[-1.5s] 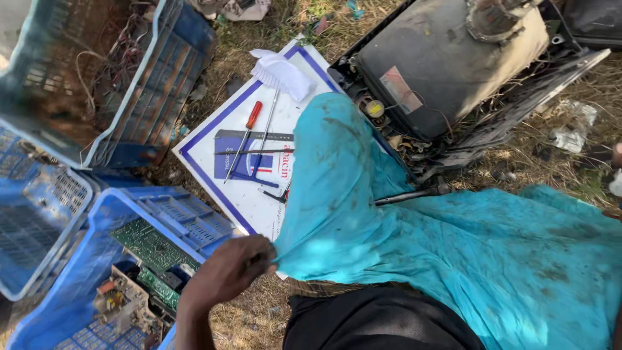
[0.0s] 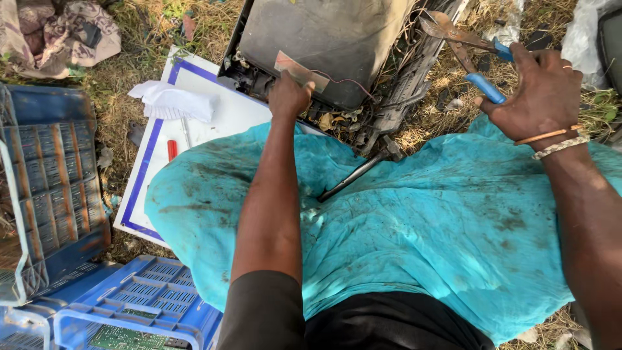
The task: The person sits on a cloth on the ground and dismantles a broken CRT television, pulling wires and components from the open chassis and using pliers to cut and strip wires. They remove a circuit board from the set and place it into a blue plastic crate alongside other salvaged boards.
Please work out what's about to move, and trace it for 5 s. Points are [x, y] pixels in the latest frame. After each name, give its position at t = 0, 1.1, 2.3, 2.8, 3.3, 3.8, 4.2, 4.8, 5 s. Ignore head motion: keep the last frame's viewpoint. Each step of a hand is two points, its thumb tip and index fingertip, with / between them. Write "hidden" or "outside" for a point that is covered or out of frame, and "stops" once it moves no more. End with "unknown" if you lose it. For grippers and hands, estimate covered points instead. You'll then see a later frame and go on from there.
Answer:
blue-handled metal snips: [466, 51] [472, 67] [407, 99] [397, 101] [395, 103] [388, 101] stops
thin reddish wire bunch: [332, 80] [364, 118] [364, 116] [364, 113] [366, 115] [368, 116] [367, 115] [368, 120] [362, 119]
left hand: [313, 78]/[289, 70] [374, 120]/[358, 104] [366, 120]/[357, 120] [367, 118]/[357, 118] [369, 120]/[357, 118] [375, 124]/[366, 123] [372, 120]/[363, 125] [374, 124]/[366, 129] [368, 122]/[365, 129]
right hand: [479, 103]/[519, 55] [479, 121]/[521, 67] [432, 106]/[428, 76] [415, 101]/[415, 76] [415, 106]/[414, 80] [410, 103]/[404, 78] [408, 105]/[417, 82] [411, 105]/[410, 76] [406, 110]/[415, 95]

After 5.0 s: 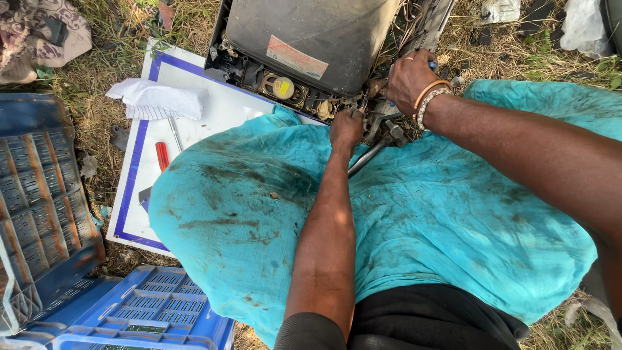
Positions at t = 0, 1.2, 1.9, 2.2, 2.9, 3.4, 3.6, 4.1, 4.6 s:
blue-handled metal snips: [385, 87] [404, 130] [331, 113] [325, 111] [372, 132] [417, 117] [426, 118] [433, 107] [418, 123]
thin reddish wire bunch: [356, 105] [322, 103] [275, 98] [274, 104] [319, 58] [173, 86] outside outside outside
left hand: [363, 108]/[360, 115] [327, 102]/[323, 105] [277, 92]/[278, 92] [278, 93]/[279, 95] [336, 56]/[333, 65] [171, 76]/[156, 74] outside outside outside
right hand: [404, 93]/[411, 75] [428, 162]/[436, 123] [359, 147]/[355, 103] [352, 147]/[347, 102] [398, 154]/[397, 132] [437, 137]/[432, 103] [442, 141]/[439, 104] [450, 136]/[450, 100] [439, 146]/[444, 116]

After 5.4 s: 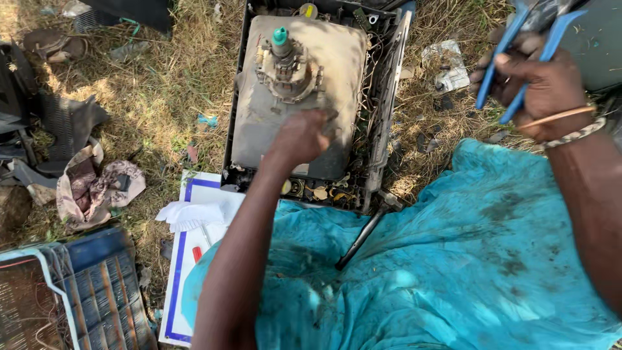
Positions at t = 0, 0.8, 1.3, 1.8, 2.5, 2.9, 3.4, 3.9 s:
blue-handled metal snips: [539, 21] [494, 34] [504, 34] [533, 34] [572, 78] [577, 85] stops
short brown wire: [367, 83] [371, 79] [368, 86] [348, 28] [361, 30] [360, 30] [356, 29] [353, 33]
left hand: [337, 132]/[331, 112] [378, 83]/[372, 84] [376, 86]/[367, 95] [350, 28]/[344, 45] [342, 37]/[347, 25] [356, 41]/[330, 31] [344, 38]/[336, 31] [340, 38]/[336, 43]
right hand: [500, 60]/[497, 46] [476, 82]/[465, 64] [486, 79]/[471, 65] [524, 83]/[496, 73] [544, 144]/[521, 119] [550, 145]/[528, 124] [548, 146]/[527, 126] [550, 150]/[530, 128]

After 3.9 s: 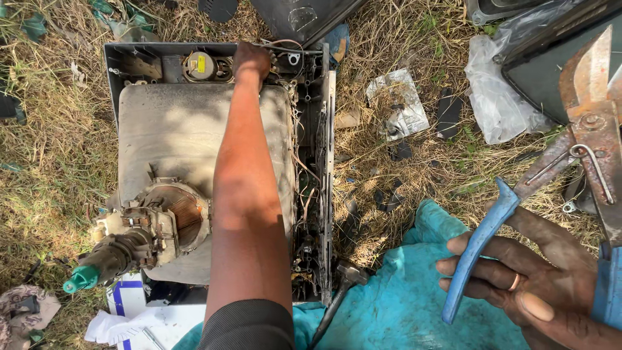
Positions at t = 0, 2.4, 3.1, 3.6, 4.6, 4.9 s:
blue-handled metal snips: [569, 177] [444, 137] [482, 139] [493, 129] [515, 123] [495, 120]
pale pink wire bunch: [306, 185] hidden [312, 105] [306, 113] [316, 112] [319, 110]
left hand: [264, 53]/[261, 59] outside [319, 115]/[310, 95] [314, 118]/[314, 134] [317, 128]/[313, 124] [306, 124]/[303, 119]
right hand: [535, 294]/[506, 212] [485, 104]/[455, 104] [473, 205]/[471, 180] [477, 207]/[455, 126] [489, 202]/[483, 142] [475, 208]/[466, 120]

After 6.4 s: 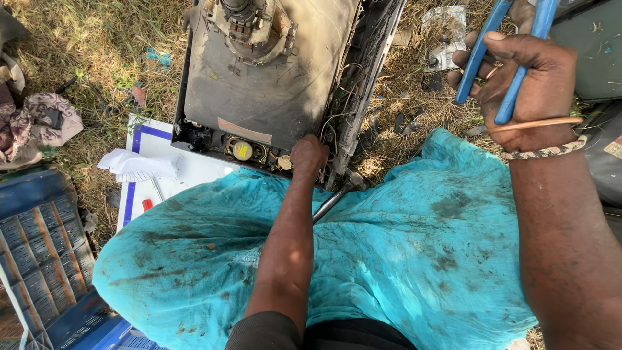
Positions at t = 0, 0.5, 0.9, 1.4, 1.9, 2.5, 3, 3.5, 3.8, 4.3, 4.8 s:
blue-handled metal snips: [520, 24] [497, 28] [408, 62] [394, 90] [370, 101] [365, 101] [359, 105] [357, 107] [363, 109] [366, 107] [362, 113]
pale pink wire bunch: [327, 136] [327, 154] [336, 173] [336, 143] [331, 137] [333, 137] [337, 139] [344, 142] [359, 147] [370, 146] [370, 148]
left hand: [322, 148]/[315, 147] [329, 149]/[324, 155] [335, 159]/[327, 167] [335, 146]/[337, 145] [327, 138]/[336, 139] [331, 137]/[343, 137] [332, 140]/[345, 138] [341, 151]/[343, 139] [356, 155]/[357, 141] [367, 149]/[369, 144] [368, 149]/[370, 146]
right hand: [505, 42]/[491, 31] [470, 58]/outside [443, 112]/[459, 42] [437, 125]/[427, 69] [405, 121]/[376, 82] [397, 110]/[369, 79] [379, 107]/[363, 86] [370, 111]/[364, 96] [379, 110]/[384, 95] [389, 105]/[404, 95] [381, 114]/[396, 99]

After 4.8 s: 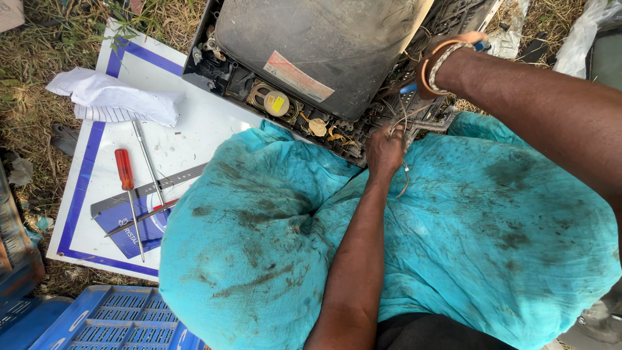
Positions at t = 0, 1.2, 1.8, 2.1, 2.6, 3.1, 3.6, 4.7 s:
blue-handled metal snips: [402, 86] [528, 50] [518, 27] [440, 67] [416, 71] [418, 74] [577, 40] outside
pale pink wire bunch: [398, 126] [386, 77] [356, 113] [354, 99] [360, 97] [371, 98] [412, 52] [393, 62]
left hand: [400, 127]/[397, 124] [386, 88]/[379, 75] [355, 107]/[360, 113] [345, 94]/[356, 113] [356, 92]/[366, 119] [372, 96]/[370, 105] [406, 57]/[399, 53] [383, 76]/[375, 79]
right hand: [429, 90]/[443, 77] [528, 111]/[507, 73] [505, 96]/[558, 32] [472, 87]/[461, 35] [430, 83]/[411, 45] [437, 83]/[438, 58] [553, 121]/[550, 71] [579, 88]/[576, 32]

